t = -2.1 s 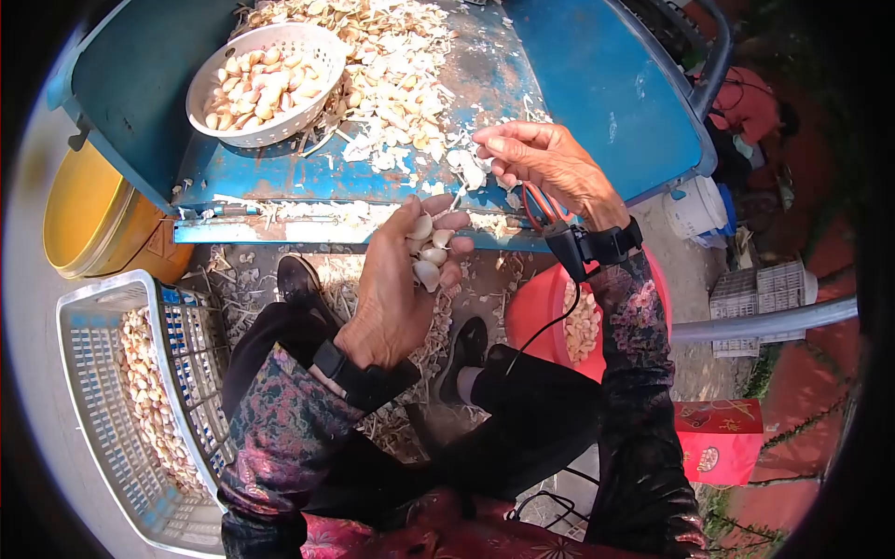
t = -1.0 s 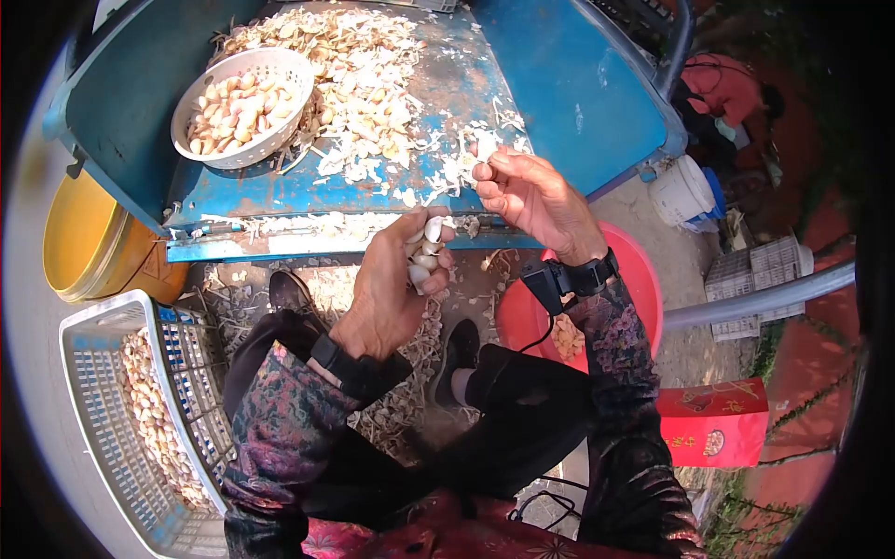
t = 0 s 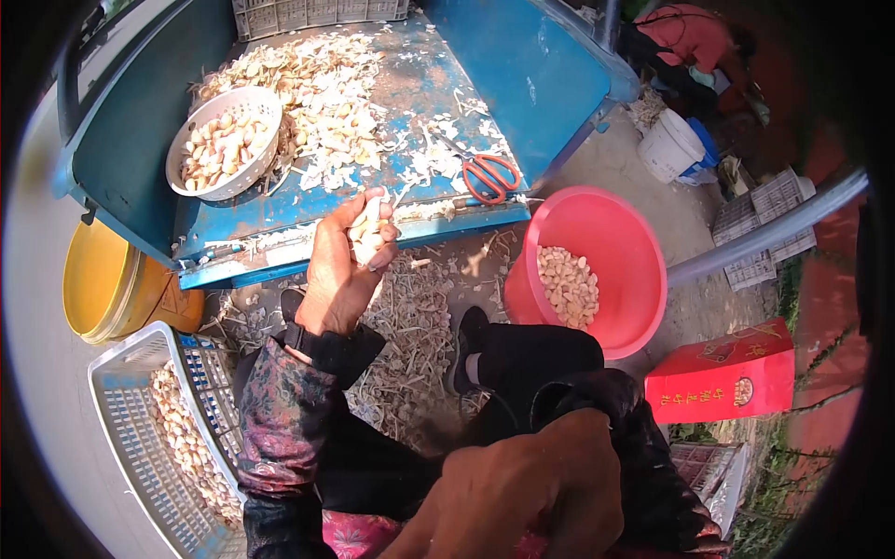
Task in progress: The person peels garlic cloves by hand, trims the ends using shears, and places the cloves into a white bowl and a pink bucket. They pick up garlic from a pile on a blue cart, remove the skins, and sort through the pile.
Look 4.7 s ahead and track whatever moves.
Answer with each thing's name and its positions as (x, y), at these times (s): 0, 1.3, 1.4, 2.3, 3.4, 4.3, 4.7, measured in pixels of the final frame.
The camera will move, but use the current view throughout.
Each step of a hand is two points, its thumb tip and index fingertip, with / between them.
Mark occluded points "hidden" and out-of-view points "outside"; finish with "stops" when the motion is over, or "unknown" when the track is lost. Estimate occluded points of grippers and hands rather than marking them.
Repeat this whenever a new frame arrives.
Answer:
handful of garlic cloves: hidden hidden hidden (333, 217) (342, 209) (296, 205) (309, 209)
left hand: (358, 195)/(377, 195) (228, 114)/(232, 109) (270, 126)/(295, 127) (328, 198)/(344, 192) (329, 178)/(353, 178) (282, 178)/(290, 173) (294, 181)/(312, 178)
right hand: outside (433, 161)/(426, 149) (432, 158)/(424, 146) (364, 152)/(367, 141) (376, 140)/(372, 120) (341, 157)/(343, 147) (368, 130)/(368, 131)

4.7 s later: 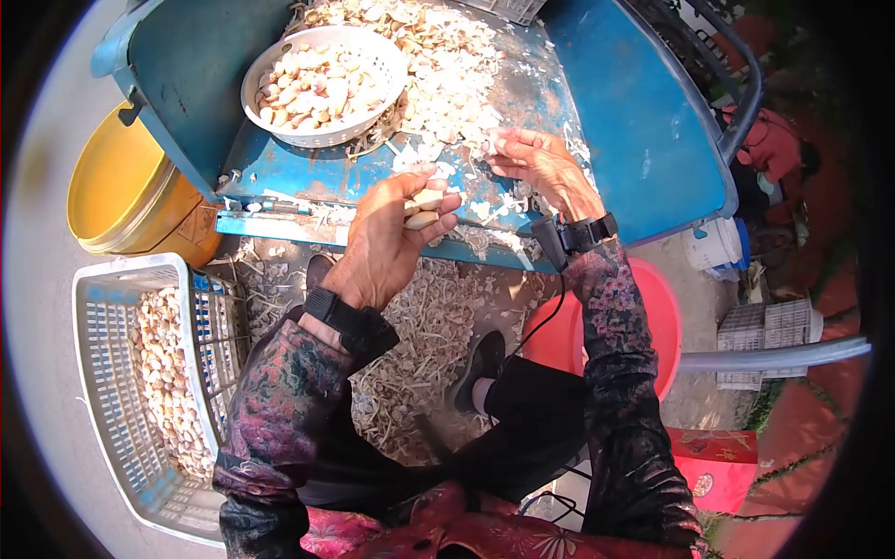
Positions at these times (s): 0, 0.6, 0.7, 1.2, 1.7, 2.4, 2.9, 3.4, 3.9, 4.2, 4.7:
red-handled shears: (579, 220) (579, 220) (579, 220) (579, 220) (579, 220) (579, 220) (579, 220) (579, 220) (579, 220) (579, 220) (579, 201)
handful of garlic cloves: (422, 208) (415, 198) (410, 200) (407, 197) (417, 193) (394, 134) hidden hidden hidden hidden hidden
garlic clove: hidden hidden hidden hidden hidden (498, 149) (504, 195) (526, 221) (532, 226) (536, 233) (524, 242)
left hand: (420, 171)/(434, 173) (407, 166)/(425, 173) (401, 165)/(417, 171) (397, 156)/(414, 170) (405, 152)/(427, 163) (380, 98)/(405, 102) (494, 190)/(485, 179) (527, 225)/(533, 212) (531, 229)/(525, 215) (525, 227)/(527, 225) (527, 244)/(528, 235)
right hand: (499, 142)/(492, 139) (450, 158)/(441, 144) (461, 162)/(456, 149) (429, 139)/(429, 131) (461, 114)/(447, 116) (503, 152)/(492, 140) (511, 224)/(509, 193) (544, 240)/(534, 216) (547, 241)/(543, 210) (555, 243)/(543, 216) (576, 225)/(577, 213)

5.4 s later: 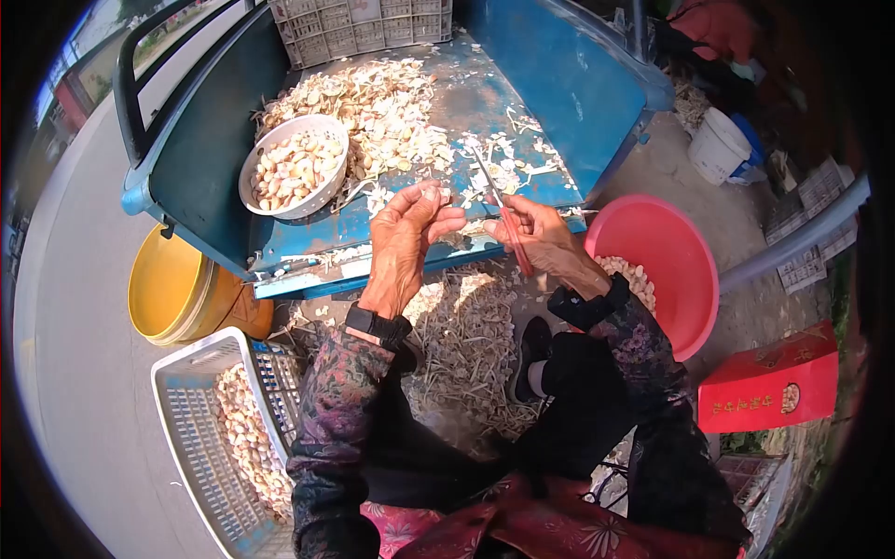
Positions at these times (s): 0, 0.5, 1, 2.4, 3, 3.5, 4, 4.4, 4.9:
red-handled shears: (503, 212) (474, 235) (481, 236) (492, 231) (490, 240) (500, 239) (502, 239) (501, 235) (488, 242)
garlic clove: hidden hidden hidden hidden hidden hidden hidden (398, 187) (422, 211)
left hand: (431, 191)/(438, 187) (437, 199)/(436, 196) (432, 189)/(436, 184) (383, 210)/(386, 192) (414, 219)/(432, 188) (372, 185)/(374, 171) (386, 184)/(381, 178) (404, 187)/(393, 185) (419, 206)/(424, 202)
right hand: (487, 228)/(493, 205) (461, 250)/(479, 221) (468, 236)/(465, 262) (497, 250)/(509, 222) (500, 261)/(507, 234) (509, 256)/(515, 233) (506, 253)/(516, 231) (506, 248)/(516, 230) (490, 258)/(498, 233)

